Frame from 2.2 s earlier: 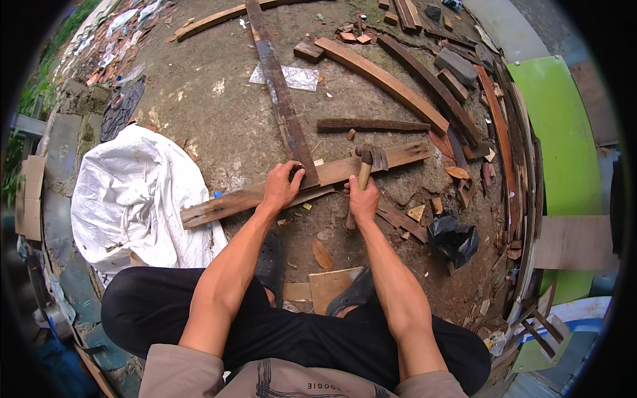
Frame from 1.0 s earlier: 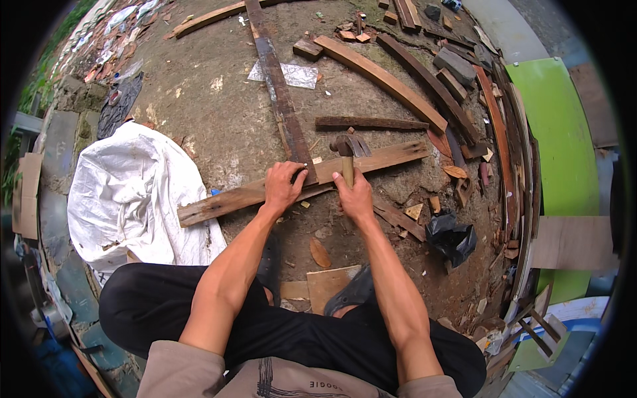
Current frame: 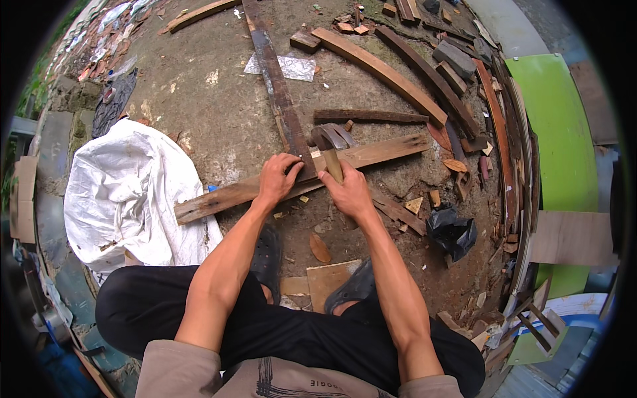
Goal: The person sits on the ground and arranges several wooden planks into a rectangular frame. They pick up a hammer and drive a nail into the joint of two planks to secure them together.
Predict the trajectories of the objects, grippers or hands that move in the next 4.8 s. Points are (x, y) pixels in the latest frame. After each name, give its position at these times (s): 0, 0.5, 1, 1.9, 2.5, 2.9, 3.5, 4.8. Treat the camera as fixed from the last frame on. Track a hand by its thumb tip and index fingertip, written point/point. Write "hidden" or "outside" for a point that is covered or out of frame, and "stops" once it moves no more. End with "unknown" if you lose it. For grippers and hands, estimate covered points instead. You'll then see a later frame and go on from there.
claw hammer with wooden handle: (333, 164) (334, 165) (325, 175) (324, 178) (325, 181) (325, 179) (321, 184) (355, 182)
left hand: (300, 164)/(297, 160) (301, 165)/(298, 161) (302, 167)/(301, 162) (304, 171)/(302, 165) (304, 172)/(303, 165) (305, 172)/(303, 166) (305, 171)/(304, 165) (312, 173)/(286, 134)
right hand: (322, 172)/(332, 172) (323, 174)/(333, 173) (318, 184)/(327, 181) (317, 188)/(325, 180) (314, 189)/(323, 176) (315, 187)/(325, 173) (317, 194)/(325, 182) (341, 186)/(351, 187)

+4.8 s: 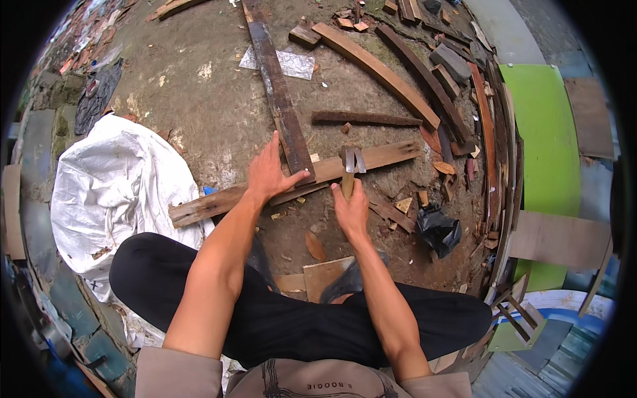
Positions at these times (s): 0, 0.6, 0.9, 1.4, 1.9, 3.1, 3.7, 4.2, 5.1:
claw hammer with wooden handle: (348, 182) (342, 181) (340, 181) (346, 182) (321, 191) (343, 192) (323, 194) (335, 189) (326, 188)
left hand: (307, 172)/(280, 132) (295, 189)/(289, 142) (294, 189)/(289, 143) (296, 189)/(291, 143) (299, 188)/(293, 142) (298, 189)/(294, 143) stops
right hand: (335, 186)/(344, 186) (333, 174)/(335, 175) (331, 173)/(333, 174) (335, 176)/(338, 177) (309, 196)/(319, 194) (321, 189)/(325, 193) (310, 198)/(314, 208) (320, 191)/(322, 199) (312, 191)/(315, 198)

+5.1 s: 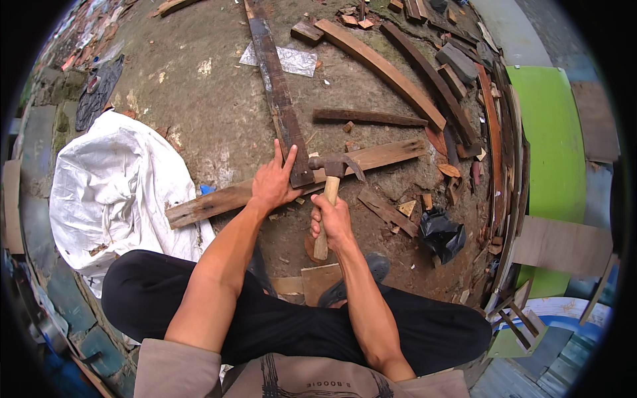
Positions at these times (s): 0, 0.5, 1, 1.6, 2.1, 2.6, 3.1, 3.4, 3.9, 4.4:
claw hammer with wooden handle: (329, 194) (326, 197) (340, 196) (335, 195) (332, 195) (328, 197) (332, 198) (357, 199) (340, 194) (332, 192)
right hand: (315, 196)/(318, 204) (310, 202)/(313, 210) (319, 194)/(321, 203) (317, 197)/(320, 204) (315, 198)/(320, 210) (316, 201)/(321, 207) (318, 201)/(324, 209) (342, 199)/(343, 211) (324, 196)/(329, 205) (318, 197)/(324, 205)

